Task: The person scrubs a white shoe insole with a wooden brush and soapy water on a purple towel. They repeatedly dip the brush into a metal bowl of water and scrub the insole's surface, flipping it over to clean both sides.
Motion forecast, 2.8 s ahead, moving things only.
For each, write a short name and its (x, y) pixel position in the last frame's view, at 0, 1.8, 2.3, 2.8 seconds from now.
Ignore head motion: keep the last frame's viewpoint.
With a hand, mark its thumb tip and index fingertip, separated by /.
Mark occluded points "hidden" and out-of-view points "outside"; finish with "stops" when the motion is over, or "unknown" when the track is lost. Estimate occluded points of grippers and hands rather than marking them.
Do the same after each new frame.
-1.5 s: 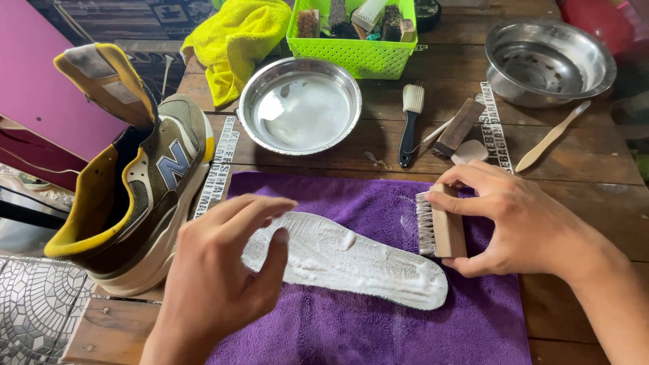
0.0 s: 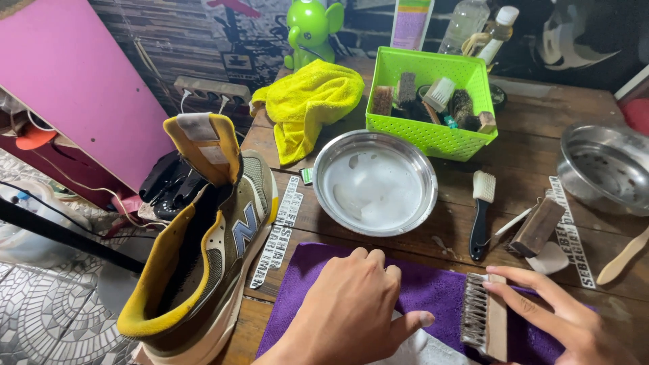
yellow microfiber cloth: (307, 101) (518, 54) outside outside
left hand: (434, 319)/(384, 294) (420, 310)/(371, 283) outside/(422, 330) outside/(425, 354)
right hand: outside/(487, 285) outside outside (567, 350)/(545, 349)

